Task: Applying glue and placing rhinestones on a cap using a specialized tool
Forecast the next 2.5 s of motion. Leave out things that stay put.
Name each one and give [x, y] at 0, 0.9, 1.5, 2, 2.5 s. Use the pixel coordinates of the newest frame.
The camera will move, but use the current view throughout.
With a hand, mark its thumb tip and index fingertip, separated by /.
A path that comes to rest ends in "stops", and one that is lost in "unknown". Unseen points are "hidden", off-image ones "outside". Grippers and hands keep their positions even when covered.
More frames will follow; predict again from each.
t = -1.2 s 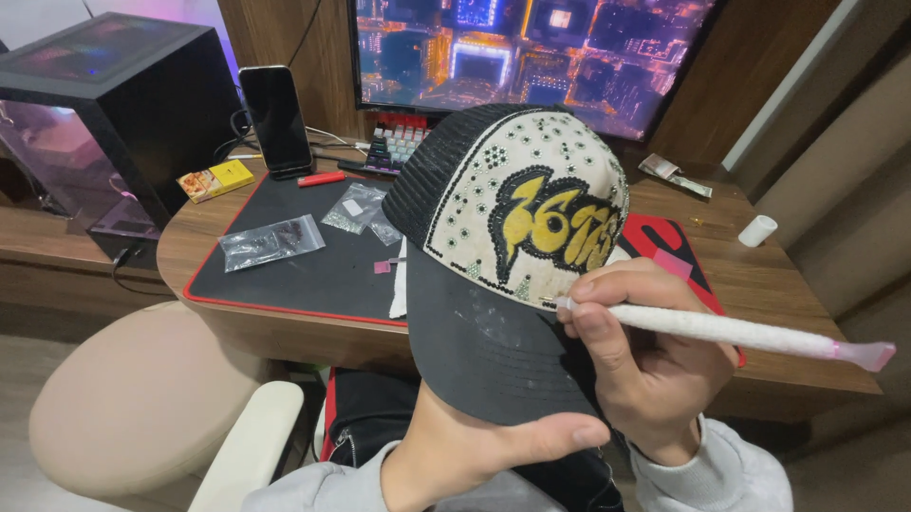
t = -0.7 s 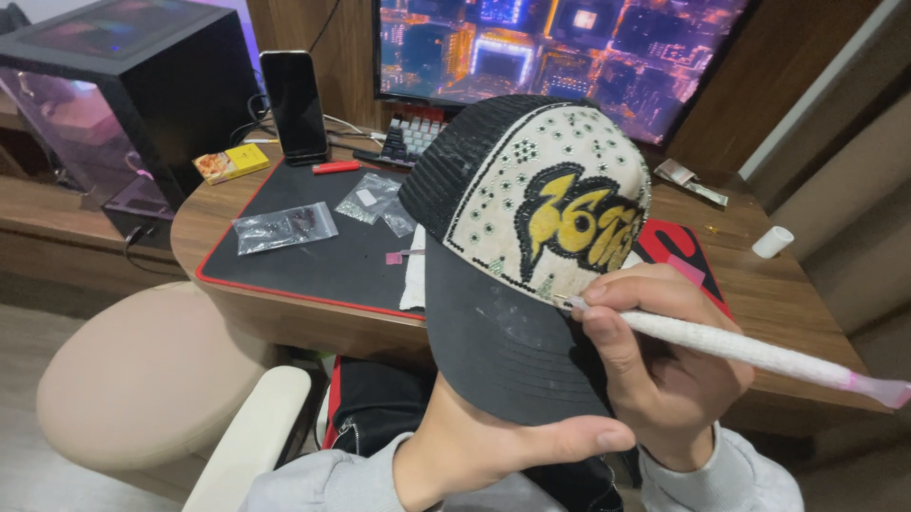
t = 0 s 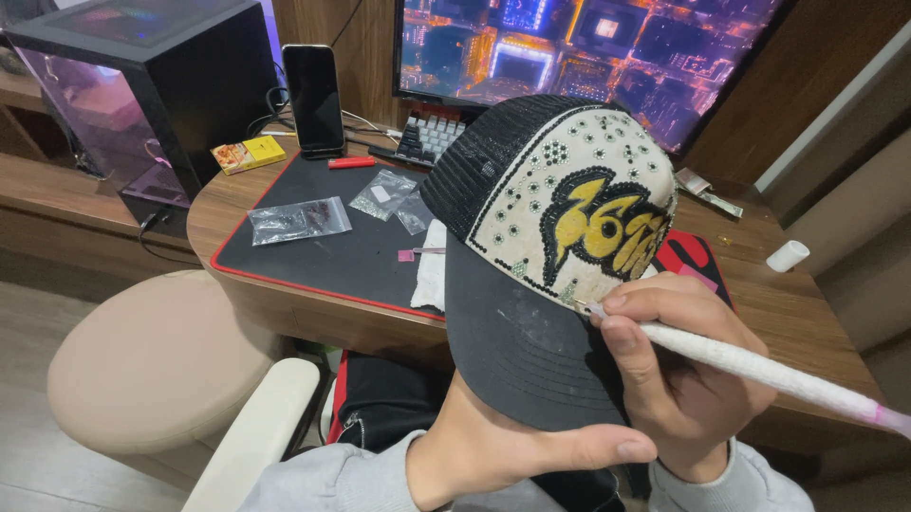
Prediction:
black and white cap with yellow lettering: [548, 259] [459, 173] [448, 172] [455, 173] [459, 179]
white rhinestone picker pen with pink end: [754, 368] [720, 228] [573, 253] [568, 256] [561, 258]
left hand: [639, 442]/[618, 302] [507, 285]/[477, 228] [489, 272]/[470, 240] [498, 272]/[476, 232] [502, 272]/[489, 236]
right hand: [622, 315]/[620, 311] [648, 221]/[647, 224] [543, 265]/[540, 268] [541, 268]/[537, 272] [528, 284]/[525, 274]

